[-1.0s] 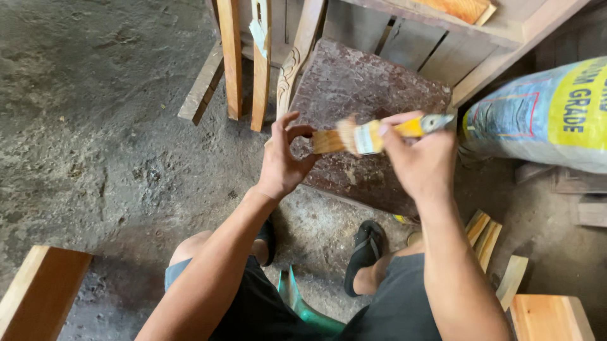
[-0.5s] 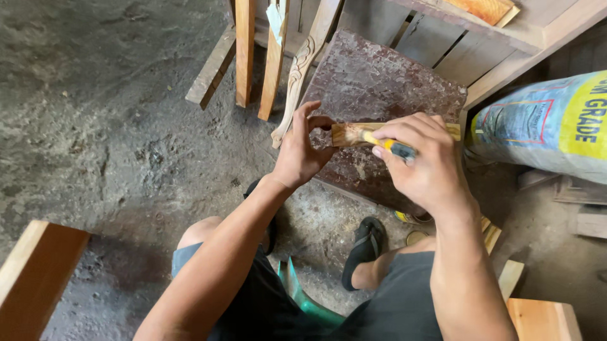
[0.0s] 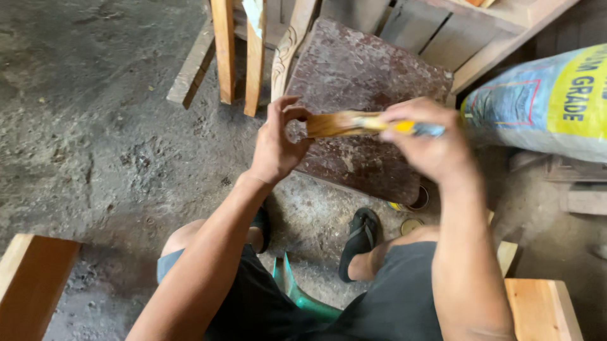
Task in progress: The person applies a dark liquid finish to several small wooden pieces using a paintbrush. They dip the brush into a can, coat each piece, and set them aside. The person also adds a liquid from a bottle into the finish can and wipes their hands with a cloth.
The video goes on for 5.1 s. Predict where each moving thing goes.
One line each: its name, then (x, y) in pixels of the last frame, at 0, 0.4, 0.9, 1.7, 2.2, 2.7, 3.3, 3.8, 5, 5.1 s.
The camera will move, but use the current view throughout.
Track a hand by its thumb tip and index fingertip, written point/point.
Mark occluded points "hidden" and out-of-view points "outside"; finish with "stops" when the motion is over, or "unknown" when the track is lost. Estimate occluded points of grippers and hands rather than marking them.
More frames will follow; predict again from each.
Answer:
yellow-handled paintbrush: (391, 125) (419, 116) (464, 116) (458, 114) (459, 114) (372, 151) (352, 150) (369, 154) (443, 130) (479, 128)
curved wooden slat: (370, 123) (363, 122) (364, 118) (356, 120) (369, 133) (384, 144) (389, 145) (373, 146) (357, 143) (362, 141)
left hand: (311, 138)/(293, 96) (301, 132)/(284, 98) (299, 131)/(284, 96) (289, 141)/(280, 118) (304, 140)/(292, 118) (313, 152)/(305, 111) (312, 155)/(305, 111) (307, 152)/(300, 110) (298, 150)/(292, 108) (300, 150)/(293, 107)
right hand: (389, 136)/(391, 122) (425, 127)/(430, 113) (457, 122)/(461, 113) (451, 116)/(457, 108) (448, 117)/(454, 109) (372, 147)/(376, 138) (360, 148)/(363, 141) (383, 152)/(384, 147) (445, 129)/(450, 131) (454, 122)/(455, 126)

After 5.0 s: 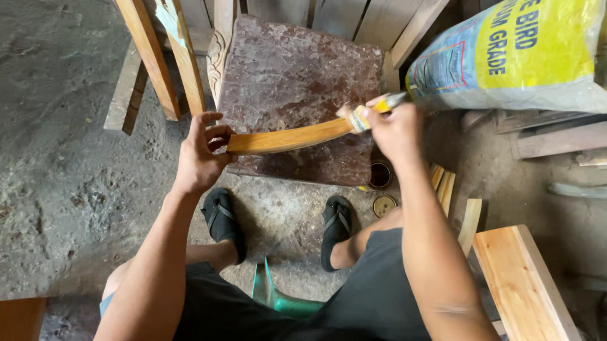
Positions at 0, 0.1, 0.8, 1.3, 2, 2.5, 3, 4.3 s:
yellow-handled paintbrush: (374, 109) (404, 100) (477, 104) (483, 235) (426, 253) (498, 212) (343, 135) (280, 151)
curved wooden slat: (302, 138) (306, 135) (281, 80) (262, 71) (270, 62) stops
curved wooden slat with pale streaks: (435, 178) (435, 178) (435, 178) (435, 178) (446, 191) (502, 113) (263, 20) (319, 110)
left hand: (237, 159)/(220, 118) (238, 159)/(221, 117) (213, 106)/(207, 102) (231, 117)/(221, 103) (318, 146)/(319, 128) (380, 163)/(370, 140) (327, 112)/(324, 113) (265, 165)/(260, 154)
right hand: (375, 108)/(381, 109) (381, 100)/(384, 103) (476, 101)/(481, 100) (492, 226)/(490, 234) (421, 232)/(429, 237) (488, 193)/(490, 193) (334, 138)/(346, 113) (283, 146)/(285, 139)

